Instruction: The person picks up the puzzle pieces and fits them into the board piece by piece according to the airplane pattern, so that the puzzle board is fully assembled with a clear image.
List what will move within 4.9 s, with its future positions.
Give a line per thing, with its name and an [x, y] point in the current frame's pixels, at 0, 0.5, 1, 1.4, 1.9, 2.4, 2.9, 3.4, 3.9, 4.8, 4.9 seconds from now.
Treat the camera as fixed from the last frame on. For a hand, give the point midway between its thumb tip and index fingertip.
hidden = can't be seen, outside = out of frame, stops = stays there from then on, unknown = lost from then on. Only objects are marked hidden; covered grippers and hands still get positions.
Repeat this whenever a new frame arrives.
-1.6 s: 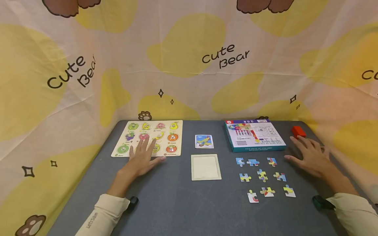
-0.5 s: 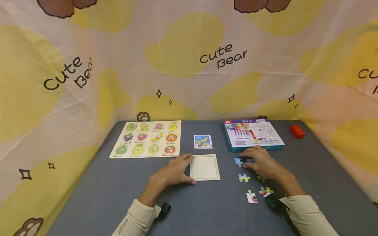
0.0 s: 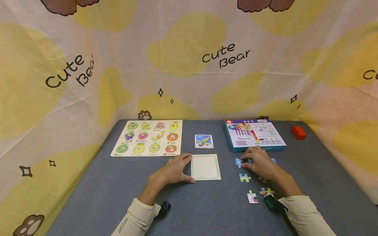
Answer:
light blue corner puzzle piece: [239, 162] [239, 162] [224, 161] [209, 162] [200, 163] [197, 162] stops
right hand: [239, 163] [239, 165] [225, 164] [210, 164] [200, 163] [197, 162] [196, 161] [197, 161] [213, 162] [249, 164] [251, 165]

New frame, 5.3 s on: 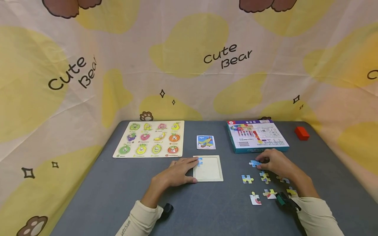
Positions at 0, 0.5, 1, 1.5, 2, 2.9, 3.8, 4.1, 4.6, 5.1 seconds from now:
blue sky edge puzzle piece: [255, 163] [255, 163] [245, 162] [233, 163] [218, 162] [205, 160] stops
right hand: [254, 166] [254, 167] [245, 166] [233, 166] [218, 164] [206, 162] stops

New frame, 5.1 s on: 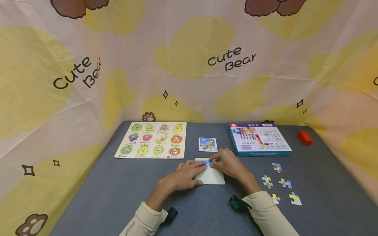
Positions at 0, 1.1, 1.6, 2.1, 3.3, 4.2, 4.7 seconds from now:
blue and red corner puzzle piece: [277, 167] [277, 167] [277, 167] [277, 166] [277, 168] [249, 165] [228, 165]
right hand: [208, 164] [233, 167] [254, 167] [274, 169] [279, 171] [250, 169] [228, 167]

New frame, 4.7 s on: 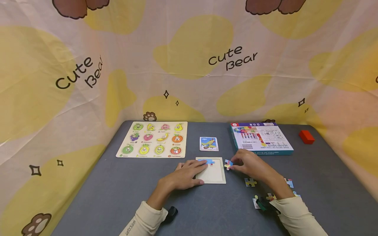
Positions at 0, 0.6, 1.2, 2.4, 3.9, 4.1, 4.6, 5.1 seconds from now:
blue and red corner puzzle piece: [229, 164] [219, 164] stops
blue and yellow-green edge puzzle piece: [250, 182] [250, 182] [250, 182] hidden [250, 182] [250, 182] [250, 181] [242, 176]
left hand: [204, 174] [204, 173] [204, 173] [213, 172] [210, 170] [206, 170] [199, 174] [198, 173]
right hand: [229, 167] [218, 165] [216, 163] [215, 163] [249, 185] [249, 185] [249, 186] [242, 179]

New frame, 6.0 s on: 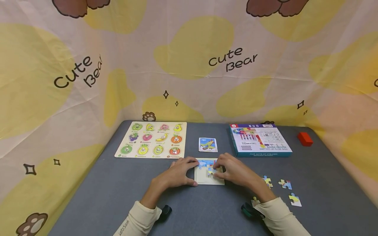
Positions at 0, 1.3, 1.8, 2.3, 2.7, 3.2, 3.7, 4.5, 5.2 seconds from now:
blue and yellow-green edge puzzle piece: [211, 172] [201, 171] stops
right hand: [212, 174] [201, 171] [200, 171] [200, 172] [200, 171] [201, 170] [202, 170] [203, 170] [233, 175]

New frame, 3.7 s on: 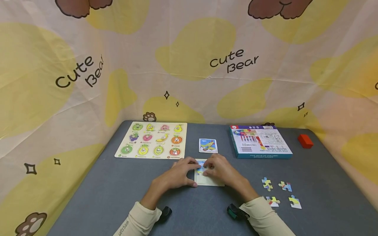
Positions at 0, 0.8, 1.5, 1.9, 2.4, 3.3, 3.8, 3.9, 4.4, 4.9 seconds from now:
yellow and blue center puzzle piece: [267, 184] [267, 184] [267, 184] [267, 184] [267, 182] [267, 183] [260, 179] [256, 177] [236, 171] [220, 170]
right hand: [202, 171] [204, 171] [234, 177] [252, 180] [266, 185] [267, 187] [259, 182] [255, 181] [236, 174] [221, 171]

